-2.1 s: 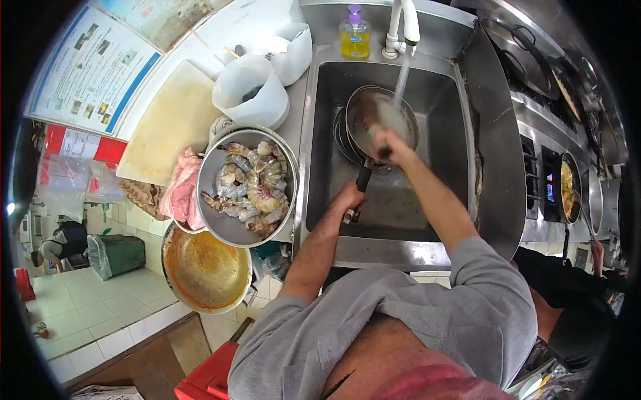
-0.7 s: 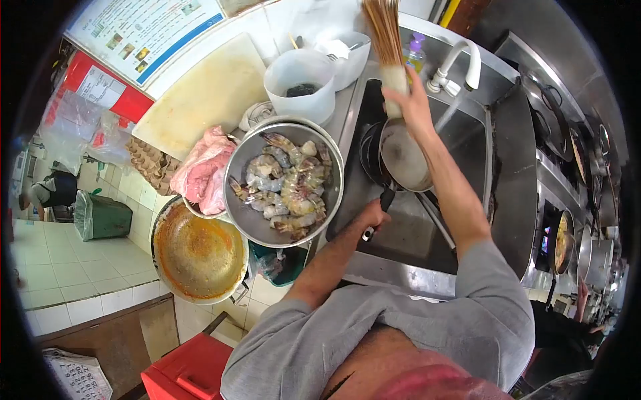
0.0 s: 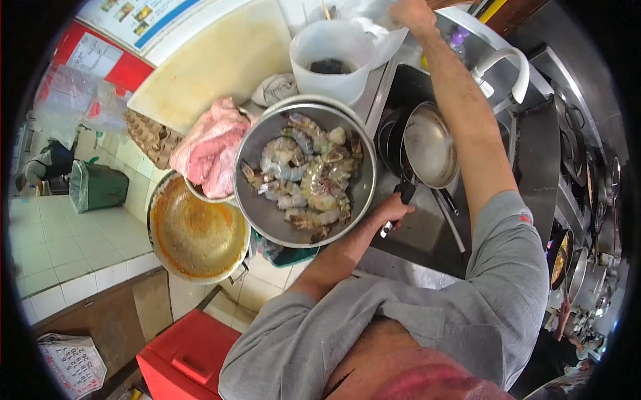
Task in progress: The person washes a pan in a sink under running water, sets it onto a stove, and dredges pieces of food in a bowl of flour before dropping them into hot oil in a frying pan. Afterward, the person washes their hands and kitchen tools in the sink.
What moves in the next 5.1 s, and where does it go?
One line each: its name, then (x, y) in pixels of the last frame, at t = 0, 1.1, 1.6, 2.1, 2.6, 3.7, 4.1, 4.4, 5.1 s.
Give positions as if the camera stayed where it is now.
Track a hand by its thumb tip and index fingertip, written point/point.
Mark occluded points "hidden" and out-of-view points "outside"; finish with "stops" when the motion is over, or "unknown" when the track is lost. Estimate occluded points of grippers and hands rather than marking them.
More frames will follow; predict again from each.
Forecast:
steel frying pan with black handle: (432, 146) (441, 150) (462, 152) (459, 156) (455, 149) (462, 158) (457, 157) (453, 158) (467, 170)
bamboo wok brush: (441, 4) hidden (425, 17) stops
black scouring pad: (327, 67) (405, 15) (431, 166) (417, 162) (416, 174) (413, 152) (415, 140) (402, 155) hidden
left hand: (412, 209)/(405, 206) (417, 220)/(410, 217) (421, 237)/(416, 228) (425, 242)/(419, 232) (417, 237)/(412, 226) (424, 242)/(419, 232) (423, 246)/(417, 236) (420, 245)/(415, 235) (432, 252)/(426, 243)
right hand: (391, 12)/(402, 11) (420, 9)/outside (431, 167)/(433, 159) (415, 163)/(410, 152) (419, 178)/(418, 174) (414, 158)/(421, 146) (413, 148)/(418, 134) (403, 157)/(409, 142) (454, 117)/(455, 122)

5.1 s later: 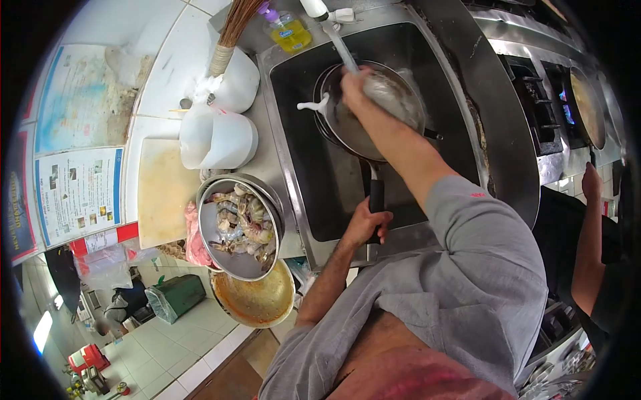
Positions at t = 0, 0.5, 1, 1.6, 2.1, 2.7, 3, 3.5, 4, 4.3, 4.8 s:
steel frying pan with black handle: (372, 111) (346, 109) (378, 103) (348, 106) (360, 102) (367, 77) (342, 89) (339, 83) (344, 71) (337, 73) (353, 84)
left hand: (391, 215)/(383, 208) (373, 210)/(365, 205) (389, 204)/(382, 196) (377, 209)/(368, 202) (380, 188)/(375, 188) (389, 191)/(382, 184) (371, 198)/(363, 190) (373, 193)/(366, 186) (367, 188)/(358, 182) (367, 185)/(360, 179) (380, 200)/(373, 191)
right hand: (346, 66)/(355, 66) (375, 100)/(375, 95) (337, 79)/(340, 73) (354, 82)/(359, 80) (270, 72)/(269, 64) (322, 60)/(321, 63) (372, 67)/(371, 71) (346, 118)/(353, 115) (373, 94)/(376, 97) (356, 132)/(372, 135) (358, 95)/(352, 93)

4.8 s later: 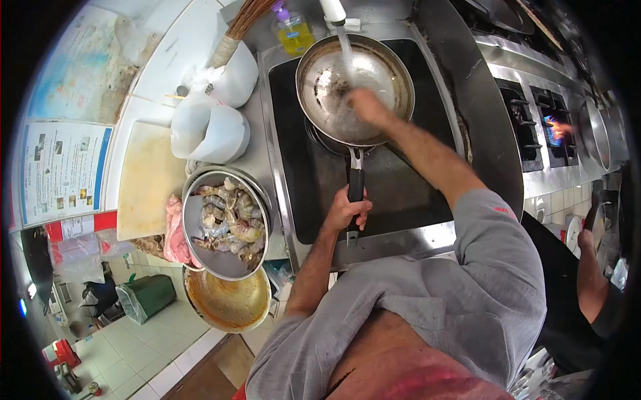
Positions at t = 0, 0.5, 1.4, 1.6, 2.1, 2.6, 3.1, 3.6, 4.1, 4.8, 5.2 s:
steel frying pan with black handle: (355, 91) (345, 94) (332, 99) (332, 99) (347, 107) (346, 104) (329, 99) (336, 105) (366, 114) (376, 110) (345, 106)
left hand: (370, 204)/(364, 196) (362, 214)/(354, 206) (357, 224)/(348, 215) (357, 223)/(348, 214) (365, 224)/(357, 216) (363, 223)/(355, 216) (355, 229)/(346, 220) (359, 231)/(351, 222) (375, 229)/(367, 220) (383, 219)/(375, 212) (363, 218)/(356, 210)
right hand: (354, 103)/(348, 101) (353, 102)/(348, 101) (346, 96)/(345, 96) (346, 92)/(346, 92) (354, 112)/(351, 111) (348, 123)/(344, 121) (336, 114)/(327, 106) (340, 119)/(334, 109) (343, 71)/(346, 73) (334, 58)/(343, 66) (367, 117)/(365, 111)

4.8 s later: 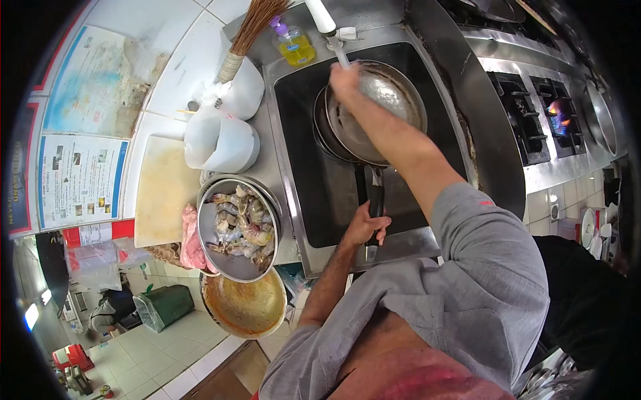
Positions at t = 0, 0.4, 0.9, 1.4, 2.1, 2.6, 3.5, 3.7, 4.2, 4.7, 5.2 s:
steel frying pan with black handle: (376, 113) (345, 112) (358, 113) (357, 118) (371, 120) (349, 112) (373, 134) (391, 139) (401, 133) (400, 141) (390, 140)
left hand: (389, 219)/(381, 212) (369, 219)/(363, 212) (380, 220)/(374, 214) (378, 225)/(371, 217) (384, 226)/(379, 219) (370, 218)/(364, 212) (388, 215)/(385, 214) (390, 202)/(387, 207) (404, 200)/(402, 198) (398, 194)/(395, 201) (404, 201)/(400, 200)
right hand: (333, 67)/(343, 74) (370, 121)/(368, 116) (363, 112)/(359, 108) (347, 138)/(343, 139) (344, 91)/(350, 89) (388, 157)/(392, 147) (491, 259)/(495, 244) (510, 263)/(517, 254) (510, 253)/(515, 244) (516, 250)/(518, 243) (489, 258)/(489, 256)

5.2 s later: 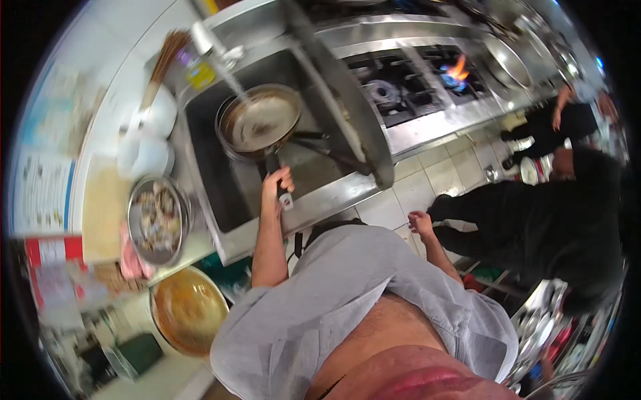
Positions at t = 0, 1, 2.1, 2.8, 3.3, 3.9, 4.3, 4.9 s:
steel frying pan with black handle: (261, 120) (248, 119) (243, 114) (245, 114) (245, 113) (250, 113) (251, 109) (252, 102)
left hand: (285, 168)/(283, 169) (281, 179)/(278, 177) (279, 179)/(274, 177) (279, 179)/(275, 178) (278, 180)/(274, 178) (279, 183)/(276, 179) (276, 182)/(274, 177) (283, 178)/(280, 174)
right hand: (409, 215)/(409, 214) (360, 203)/(356, 198) (231, 51)/(236, 52) (233, 57)/(237, 48) (236, 61)/(240, 47) (241, 44)/(250, 43) (309, 4)/(312, 8) (234, 47)/(241, 52)

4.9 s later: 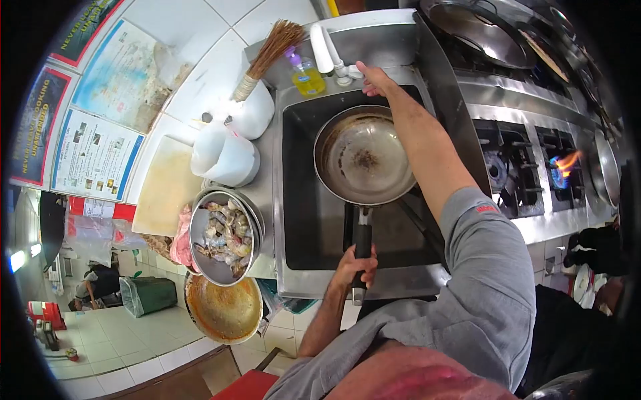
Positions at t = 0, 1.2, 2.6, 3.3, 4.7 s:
steel frying pan with black handle: (367, 156) (359, 150) (549, 177) (521, 185) (519, 160)
left hand: (374, 261)/(372, 251) (368, 247)/(366, 238) (529, 361)/(536, 341) (523, 286)/(523, 282) (505, 271)/(503, 267)
right hand: (355, 65)/(361, 73) (351, 76)/(357, 73) (478, 239)/(477, 237) (472, 325)/(475, 321) (571, 264)/(571, 261)

